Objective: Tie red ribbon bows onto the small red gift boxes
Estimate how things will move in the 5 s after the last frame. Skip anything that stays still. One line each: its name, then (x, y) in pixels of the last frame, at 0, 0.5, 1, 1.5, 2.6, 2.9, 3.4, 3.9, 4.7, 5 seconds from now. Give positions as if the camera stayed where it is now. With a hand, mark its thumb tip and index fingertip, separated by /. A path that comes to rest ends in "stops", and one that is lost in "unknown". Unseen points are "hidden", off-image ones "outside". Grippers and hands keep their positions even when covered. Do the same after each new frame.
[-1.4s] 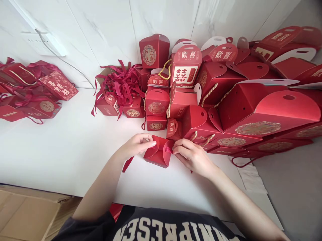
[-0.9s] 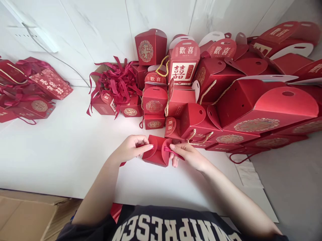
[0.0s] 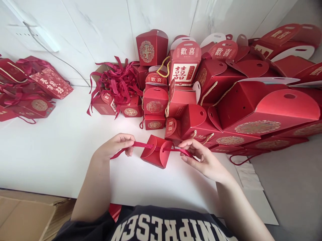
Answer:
small red gift box: (156, 151) (156, 152) (156, 156) (156, 156) (156, 156) (156, 156) (156, 156) (162, 157) (167, 160) (167, 160)
red satin ribbon: (151, 147) (156, 148) (158, 155) (162, 128) (167, 135) (166, 136) (167, 137) (171, 128) (179, 129) (180, 130)
left hand: (135, 143)/(131, 151) (124, 141)/(119, 150) (107, 156)/(109, 158) (165, 119)/(163, 122) (174, 126)/(174, 129) (172, 125)/(174, 126) (168, 129)/(171, 128) (154, 165)/(171, 144) (165, 164)/(169, 158) (167, 157)/(170, 156)
right hand: (184, 157)/(182, 150) (204, 154)/(199, 153) (213, 138)/(207, 130) (178, 116)/(183, 100) (180, 115)/(171, 122) (175, 122)/(171, 133) (174, 123)/(167, 124) (176, 111)/(166, 117) (185, 118)/(173, 121) (185, 119)/(174, 127)

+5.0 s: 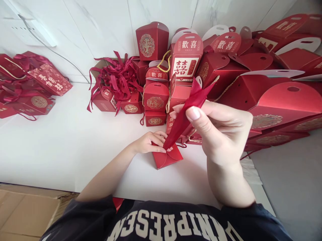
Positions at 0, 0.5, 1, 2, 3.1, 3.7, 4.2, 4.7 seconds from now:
red satin ribbon: (182, 122) (178, 123) (179, 125) (187, 126) (163, 150) (163, 147) (157, 153) (159, 156)
left hand: (168, 152)/(171, 151) (169, 155)/(171, 153) (171, 157)/(173, 155) (170, 156)/(173, 155) (171, 152)/(171, 154) (172, 147)/(171, 152) (170, 148)/(171, 154) (165, 149)/(173, 153)
right hand: (187, 110)/(176, 119) (183, 112)/(173, 121) (182, 118)/(173, 123) (195, 122)/(184, 124) (174, 145)/(172, 142) (176, 160)/(170, 149) (140, 171)/(141, 173) (170, 168)/(165, 164)

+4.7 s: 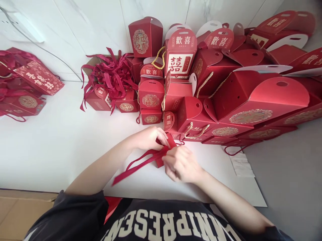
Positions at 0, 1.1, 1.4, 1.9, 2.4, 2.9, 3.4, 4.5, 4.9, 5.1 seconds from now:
red satin ribbon: (155, 155) (159, 154) (164, 152) (164, 152) (161, 151) (158, 151) (158, 150) (164, 152) (169, 149) (167, 150)
left hand: (161, 147)/(169, 151) (159, 150)/(162, 153) (163, 152)/(162, 149) (161, 152)/(161, 151) (158, 144)/(159, 147) (157, 147)/(159, 149) (156, 145)/(158, 147) (160, 150)/(162, 152) stops
right hand: (166, 166)/(161, 162) (166, 154)/(168, 164) (169, 157)/(178, 170) (170, 153)/(176, 162) (166, 144)/(161, 145) (171, 145)/(166, 143) (167, 147)/(161, 140) (174, 149)/(176, 150) (193, 146)/(186, 141) (170, 149)/(169, 146)

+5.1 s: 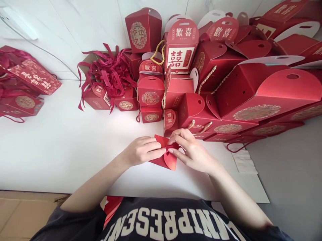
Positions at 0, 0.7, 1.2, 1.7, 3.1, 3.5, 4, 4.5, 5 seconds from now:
red satin ribbon: (168, 149) (165, 151) (163, 149) (163, 150) (158, 149) (158, 149) (161, 149) (156, 148) (157, 146)
left hand: (161, 150)/(164, 152) (162, 156)/(152, 152) (153, 151)/(144, 153) (154, 150)/(142, 152) (141, 156)/(140, 160) (141, 160)/(142, 160) (160, 147)/(160, 149) (161, 153)/(160, 150) (162, 151)/(154, 146)
right hand: (172, 148)/(170, 145) (176, 149)/(175, 143) (179, 147)/(177, 141) (175, 148)/(178, 146) (175, 145)/(183, 151) (173, 144)/(181, 150) (180, 150)/(181, 154) (163, 150)/(154, 146) (162, 147)/(162, 145)

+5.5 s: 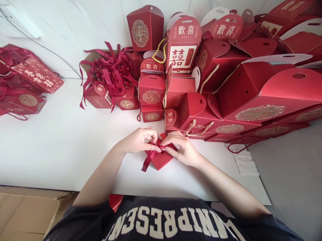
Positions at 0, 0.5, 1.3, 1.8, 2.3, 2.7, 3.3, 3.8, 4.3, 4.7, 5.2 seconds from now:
small red gift box: (160, 153) (161, 153) (163, 152) (161, 153) (161, 153) (162, 153) (160, 147) stops
red satin ribbon: (158, 148) (156, 148) (164, 150) (163, 152) (162, 151) (165, 151) (161, 145) stops
left hand: (160, 150)/(151, 145) (163, 152)/(157, 146) (157, 147)/(160, 150) (156, 149)/(153, 149) (156, 147)/(154, 150) (154, 152)/(152, 158) (146, 145)/(146, 142) (140, 147)/(146, 156) (142, 148)/(146, 148) (141, 148)/(153, 147) (142, 143)/(151, 144)
right hand: (163, 149)/(162, 150) (166, 150)/(162, 153) (167, 146)/(165, 146) (165, 150)/(164, 149) (164, 151)/(164, 150) (169, 145)/(169, 149) (175, 145)/(175, 148) (175, 144)/(172, 141) (169, 148)/(172, 148) stops

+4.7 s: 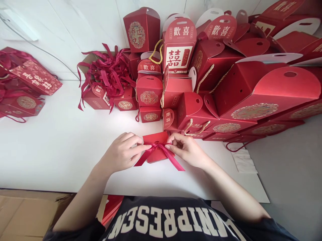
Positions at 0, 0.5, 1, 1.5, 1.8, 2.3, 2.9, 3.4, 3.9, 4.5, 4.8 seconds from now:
left hand: (139, 148)/(151, 147) (140, 143)/(149, 144) (143, 147)/(143, 151) (151, 148)/(143, 151) (149, 143)/(141, 148) (149, 143)/(140, 148) (150, 143)/(143, 149) (152, 149)/(141, 148) (152, 153)/(145, 144) (150, 152)/(138, 144) (147, 138)/(138, 143)
right hand: (167, 146)/(169, 148) (167, 148)/(168, 150) (166, 146)/(170, 151) (164, 146)/(169, 151) (161, 147)/(165, 145) (161, 145)/(164, 150) (162, 150)/(178, 157) (162, 151)/(165, 152) (161, 148)/(165, 151) (162, 146)/(167, 153) (163, 143)/(170, 150)

